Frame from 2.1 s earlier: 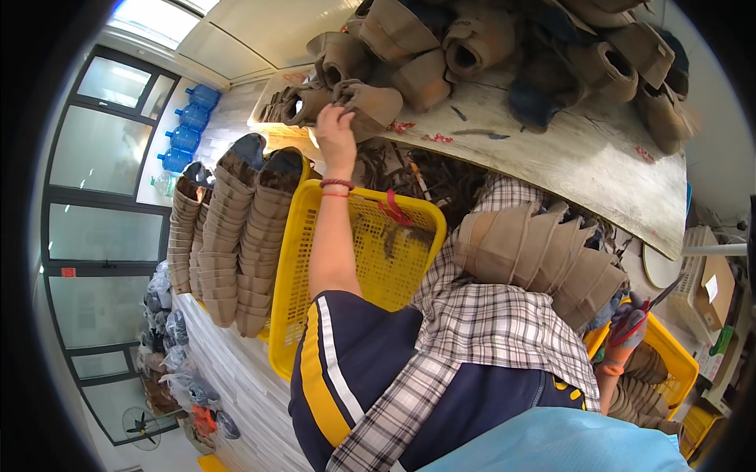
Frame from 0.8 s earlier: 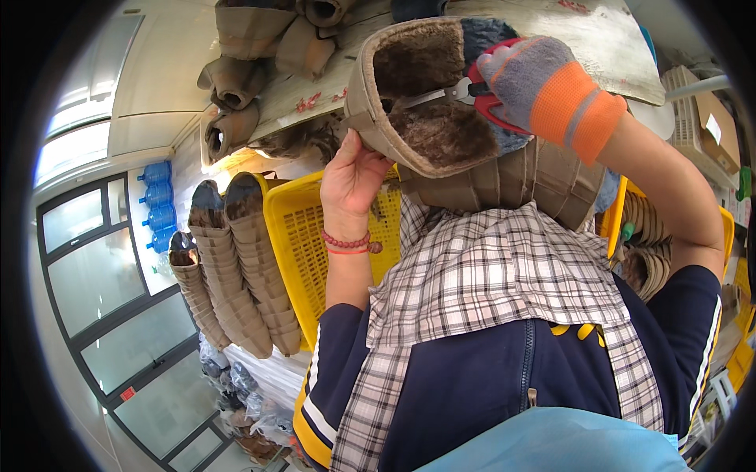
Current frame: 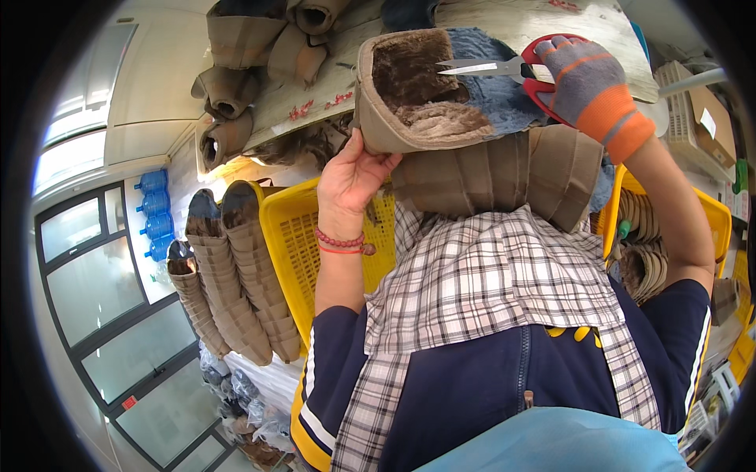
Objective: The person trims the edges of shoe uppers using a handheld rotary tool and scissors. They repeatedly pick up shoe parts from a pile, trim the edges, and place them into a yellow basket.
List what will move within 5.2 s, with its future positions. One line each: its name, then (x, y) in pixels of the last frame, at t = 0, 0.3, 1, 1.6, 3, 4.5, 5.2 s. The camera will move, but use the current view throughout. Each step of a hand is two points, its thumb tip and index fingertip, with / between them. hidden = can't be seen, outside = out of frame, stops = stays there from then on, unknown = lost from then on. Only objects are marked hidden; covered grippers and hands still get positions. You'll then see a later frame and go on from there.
red-handled scissors: (515, 68) (573, 71) (730, 254) (613, 176) (630, 132) (475, 65) (425, 55)
brown fur-lined shoe upper: (443, 92) (474, 94) (681, 224) (573, 178) hidden hidden hidden
brown fur-lined shoe upper: (227, 91) (227, 91) (227, 91) (227, 91) (245, 157) (412, 48) (416, 53)
stack of nested brown shoe uppers: (496, 175) (496, 175) (506, 150) (485, 149) (504, 167) stops
left hand: (352, 129)/(370, 118) (373, 120)/(388, 103) (568, 203)/(584, 196) (553, 194)/(563, 195) (244, 185)/(232, 187) (347, 103)/(364, 88) (350, 109)/(359, 90)
right hand: (542, 78)/(544, 52) (559, 96)/(566, 77) (709, 257)/(713, 228) (581, 184)/(581, 157) (619, 144)/(614, 118) (503, 81)/(510, 48) (465, 65)/(455, 58)

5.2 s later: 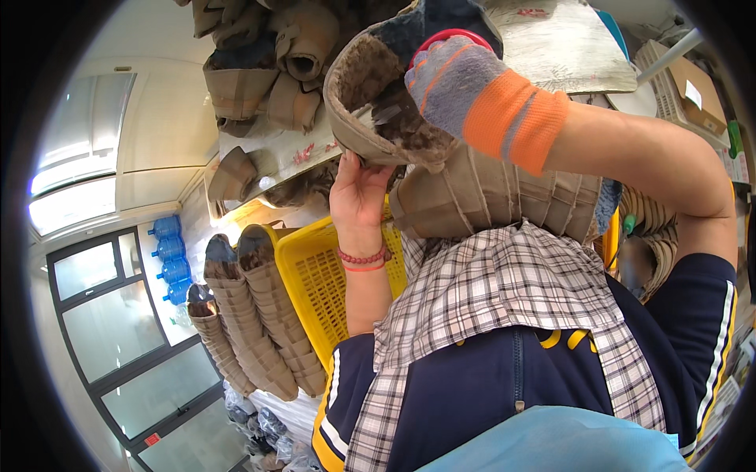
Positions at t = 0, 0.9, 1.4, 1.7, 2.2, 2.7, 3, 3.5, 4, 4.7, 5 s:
red-handled scissors: (408, 92) (414, 96) (490, 90) (482, 88) (609, 73) (655, 194) (618, 152) (618, 209) (664, 270) (611, 156) (593, 132)
brown fur-lined shoe upper: (402, 88) (413, 93) (410, 82) (410, 82) (554, 64) (625, 208) (616, 184) (623, 198) (632, 196) (604, 182) (578, 186)
stack of nested brown shoe uppers: (496, 195) (496, 195) (496, 195) (496, 195) (496, 195) (500, 165) (496, 166) (506, 166) (511, 157) (505, 177) (500, 170)
left hand: (347, 151)/(354, 132) (352, 149)/(357, 127) (347, 149)/(356, 131) (347, 149)/(357, 131) (494, 89)/(482, 60) (567, 223)/(583, 215) (555, 210)/(573, 202) (560, 202)/(596, 188) (569, 208)/(610, 195) (380, 225)/(387, 224) (419, 198)/(424, 178)
right hand: (445, 96)/(435, 90) (458, 92)/(453, 80) (520, 103)/(518, 59) (508, 99)/(512, 68) (564, 99)/(572, 69) (623, 213)/(628, 191) (583, 178)/(583, 159) (597, 231)/(603, 216) (654, 260)/(656, 259) (582, 184)/(579, 161) (572, 176)/(564, 145)

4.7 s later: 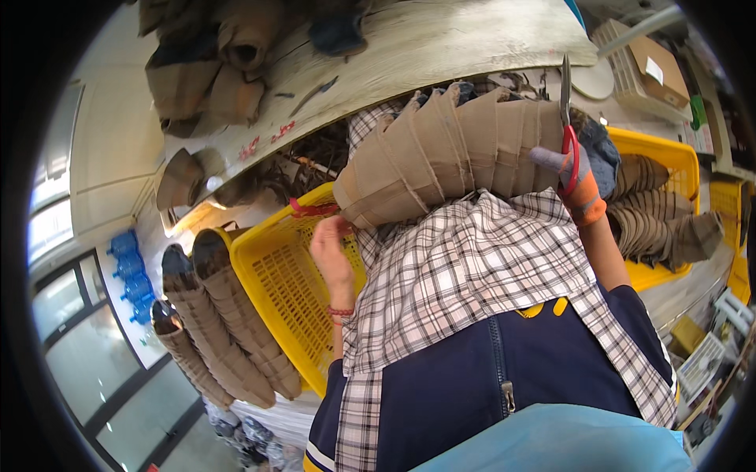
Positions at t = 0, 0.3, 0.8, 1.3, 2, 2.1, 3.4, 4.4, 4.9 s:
red-handled scissors: (566, 125) (546, 102) (549, 138) (594, 146) (547, 60) (528, 59) hidden outside (544, 36)
brown fur-lined shoe upper: (561, 147) (546, 142) (522, 134) (551, 148) stops
brown fur-lined shoe upper: (181, 179) (181, 179) (181, 179) (183, 175) (285, 145) (292, 141) (327, 168) (398, 36) (466, 36)
stack of nested brown shoe uppers: (455, 153) (444, 150) (426, 147) (446, 154) stops
left hand: (329, 213)/(336, 212) (367, 182)/(371, 161) (344, 193)/(346, 176) (192, 190)/(199, 183) (242, 224)/(249, 206) (244, 217)/(253, 201) (260, 193)/(270, 172) (323, 72)/(311, 56) (411, 18)/(418, 24)
right hand: (536, 154)/(532, 132) (525, 147)/(515, 117) (530, 144)/(523, 127) (584, 148)/(566, 139) (537, 74)/(534, 38) (521, 71)/(514, 33) (361, 115)/(350, 99) (476, 49)/(446, 0) (522, 28)/(502, 16)

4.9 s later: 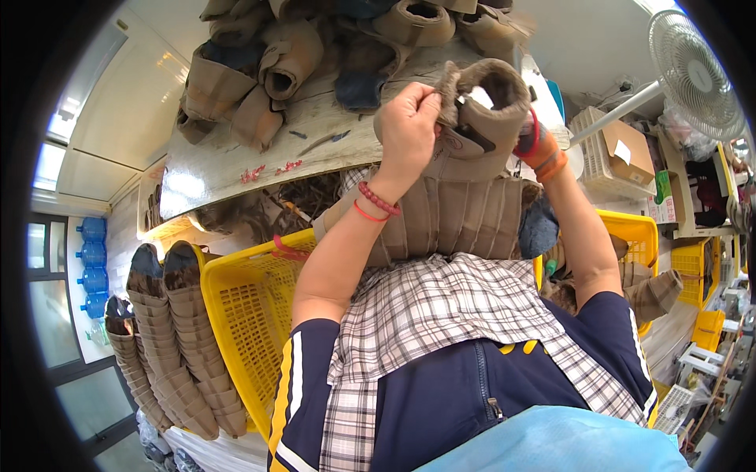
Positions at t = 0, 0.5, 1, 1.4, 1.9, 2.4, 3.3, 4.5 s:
red-handled scissors: (532, 124) (483, 56) (641, 54) (582, 116) (642, 160) (556, 226) (561, 229) (407, 130)
brown fur-lined shoe upper: (472, 118) (481, 138) (479, 124) (488, 129) (579, 146) (537, 233) (541, 224) (531, 227)
brown fur-lined shoe upper: (195, 125) (195, 125) (195, 125) (195, 125) (195, 125) (195, 125) (191, 111) (353, 138)
left hand: (438, 95)/(442, 101) (456, 97)/(457, 108) (438, 99)/(443, 105) (444, 108)/(447, 112) (530, 136)/(532, 130) (495, 229)/(497, 224) (199, 117)/(193, 127) (284, 178)/(297, 157)
right hand: (516, 116)/(502, 104) (490, 82)/(495, 56) (607, 60)/(608, 44) (571, 115)/(578, 107) (618, 173)/(609, 141) (531, 244)/(536, 222) (547, 241)/(536, 234) (438, 132)/(430, 106)

